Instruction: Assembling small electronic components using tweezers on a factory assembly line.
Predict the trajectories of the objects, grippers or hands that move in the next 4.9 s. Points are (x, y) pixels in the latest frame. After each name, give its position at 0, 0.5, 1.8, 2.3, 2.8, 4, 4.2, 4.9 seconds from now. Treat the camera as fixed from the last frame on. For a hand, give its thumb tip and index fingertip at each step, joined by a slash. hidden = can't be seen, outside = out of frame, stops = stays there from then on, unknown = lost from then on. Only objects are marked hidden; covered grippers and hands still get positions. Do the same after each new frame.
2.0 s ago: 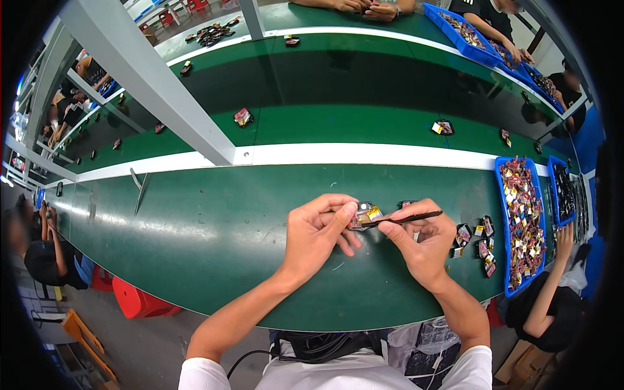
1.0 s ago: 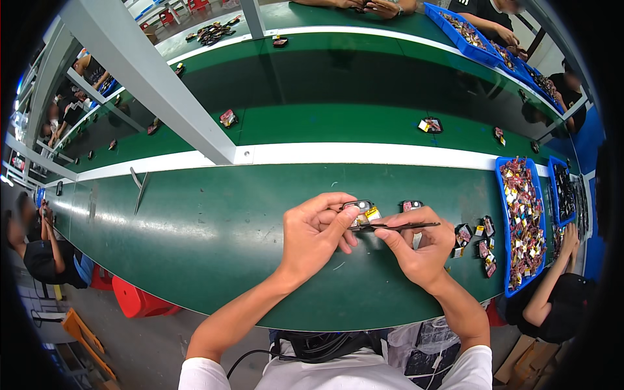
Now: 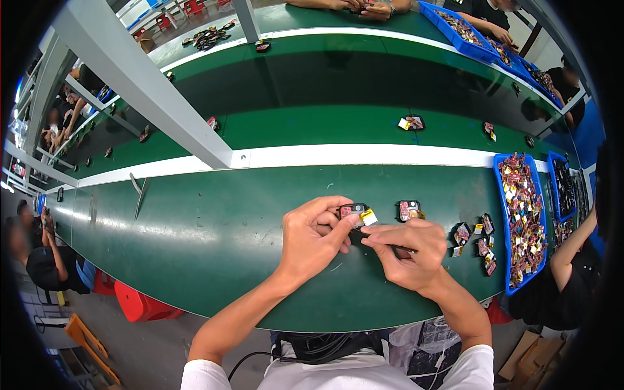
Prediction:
black tweezers: (390, 245) (393, 226) (390, 223) (400, 208) (393, 215) (398, 211) (400, 216) (397, 223)
small black module with battery: (357, 215) (353, 193) (275, 111) stops
small black module with battery: (412, 123) (412, 123) (371, 134) (348, 220) (349, 215) (363, 218) stops
left hand: (354, 217)/(351, 205) (348, 190)/(347, 183) (359, 124)/(354, 123) (341, 198)/(339, 198) (342, 202)/(340, 199) (348, 204)/(350, 200) stops
right hand: (376, 239)/(374, 238) (378, 225)/(383, 221) (375, 224)/(386, 220) (384, 217)/(393, 205) (377, 221)/(387, 210) (383, 217)/(391, 208) (381, 220)/(391, 211) (377, 225)/(387, 219)

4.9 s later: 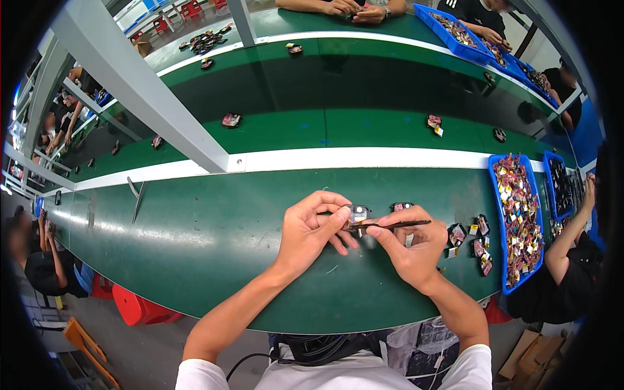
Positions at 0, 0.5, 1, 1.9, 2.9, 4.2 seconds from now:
black tweezers: (392, 225) (393, 223) (393, 222) (384, 242) (381, 249) (397, 208)
right hand: (372, 227)/(381, 222) (374, 226)/(383, 218) (374, 226)/(385, 219) (368, 238)/(373, 236) (363, 244)/(366, 242) (385, 213)/(390, 205)

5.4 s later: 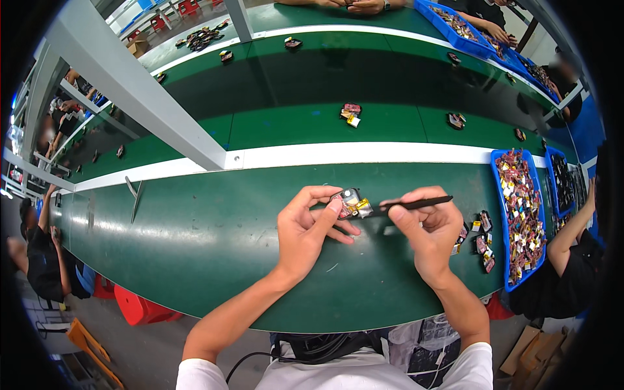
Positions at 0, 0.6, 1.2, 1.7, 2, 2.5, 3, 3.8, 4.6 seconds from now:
black tweezers: (411, 205) (390, 224) (389, 235) (380, 248) (379, 249) (378, 252) (406, 219) (400, 217) (390, 216)
small black module with battery: (352, 204) (353, 210) (353, 214) (346, 218) (343, 220) (348, 222) (366, 149) (278, 128) (278, 128)
small black module with battery: (351, 113) (351, 113) (351, 113) (351, 113) (351, 113) (351, 113) (351, 113) (276, 133) (331, 222)
left hand: (337, 200)/(341, 191) (340, 204)/(347, 197) (342, 206)/(349, 200) (345, 218)/(345, 205) (342, 221)/(343, 211) (341, 219)/(345, 211) (357, 148)/(354, 142) (273, 118)/(271, 117) (336, 213)/(339, 206)
right hand: (395, 209)/(405, 198) (373, 228)/(380, 220) (368, 232)/(374, 231) (368, 243)/(366, 240) unknown

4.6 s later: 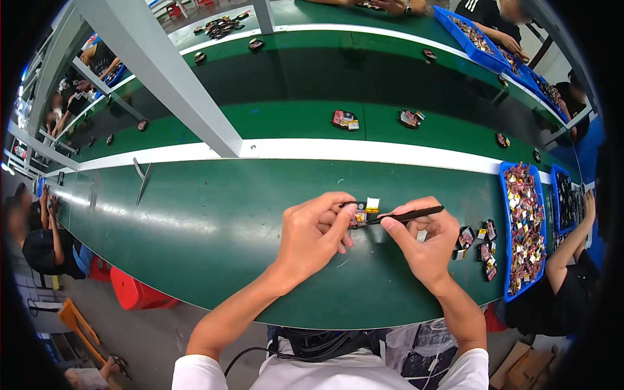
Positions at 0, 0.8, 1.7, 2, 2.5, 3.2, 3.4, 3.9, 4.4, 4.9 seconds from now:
small black module with battery: (361, 213) (363, 210) (367, 213) (368, 213) (370, 214) (372, 218) (372, 218) (371, 217) (372, 221) (365, 214)
left hand: (351, 209)/(353, 202) (351, 209)/(351, 198) (355, 210)/(361, 199) (354, 209)/(362, 199) (354, 209)/(362, 200) (358, 217)/(366, 204) (355, 215)/(364, 207) (354, 215)/(363, 205) (357, 218)/(364, 213) (352, 209)/(359, 203)
right hand: (388, 220)/(399, 211) (386, 219)/(396, 209) (390, 217)/(399, 210) (391, 219)/(400, 212) (387, 223)/(398, 217) (385, 226)/(395, 218) (384, 226)/(394, 218) (387, 226)/(398, 218) (385, 227)/(394, 219) (382, 231)/(393, 221)

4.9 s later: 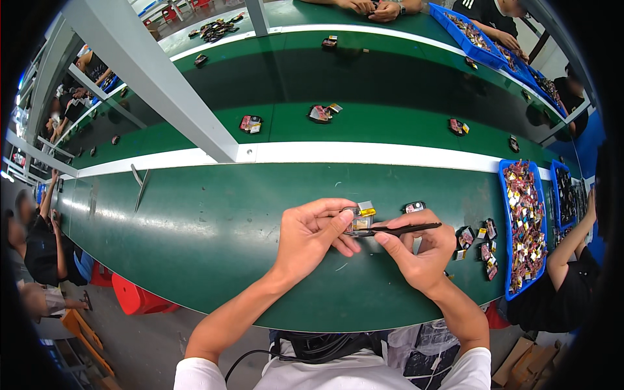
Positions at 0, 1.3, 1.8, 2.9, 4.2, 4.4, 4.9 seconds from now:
black tweezers: (400, 229) (390, 247) (386, 247) (393, 229) (406, 205) (407, 207) (406, 218)
small black module with battery: (359, 220) (364, 223) (364, 226) (364, 213) (334, 110) stops
small black module with battery: (322, 113) (322, 113) (322, 113) (322, 113) (260, 110) (269, 118) (360, 224)
left hand: (349, 212)/(356, 205) (351, 216)/(353, 212) (353, 216)/(351, 214) (348, 202)/(345, 203) (249, 110)/(246, 105) (258, 114)/(251, 110) (350, 209)/(351, 211)
right hand: (380, 233)/(391, 223) (376, 245)/(379, 243) (372, 243)/(378, 246) (381, 236)/(391, 230) (391, 211)/(400, 202) (391, 213)/(400, 204) (389, 225)/(398, 214)

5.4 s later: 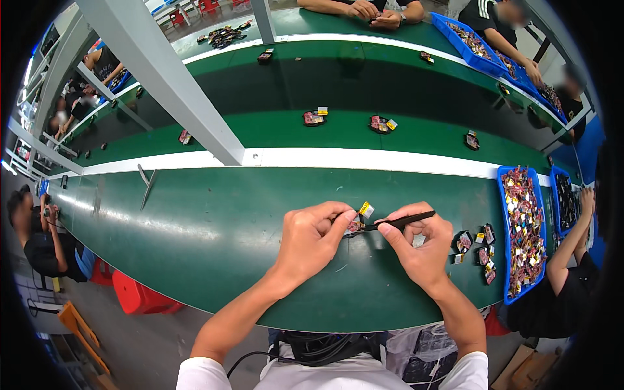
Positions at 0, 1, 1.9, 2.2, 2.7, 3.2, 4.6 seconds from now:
black tweezers: (396, 222) (403, 214) (401, 224) (400, 225) (396, 239) (402, 229) (407, 217)
small black module with battery: (356, 222) (363, 222) (365, 219) (363, 221) (362, 221) (352, 178) (270, 108)
small black module with battery: (380, 124) (380, 124) (380, 124) (380, 124) (380, 124) (380, 124) (360, 212)
left hand: (348, 215)/(346, 212) (353, 216)/(360, 207) (352, 213)/(361, 204) (354, 222)/(362, 207) (354, 221)/(360, 208) (341, 172)/(342, 169) (351, 203)/(349, 200)
right hand: (384, 225)/(393, 218) (392, 219)/(396, 213) (385, 227)/(395, 222) (384, 229)/(393, 220) (380, 239)/(387, 237) (386, 230)/(396, 225) (390, 220)/(398, 213)

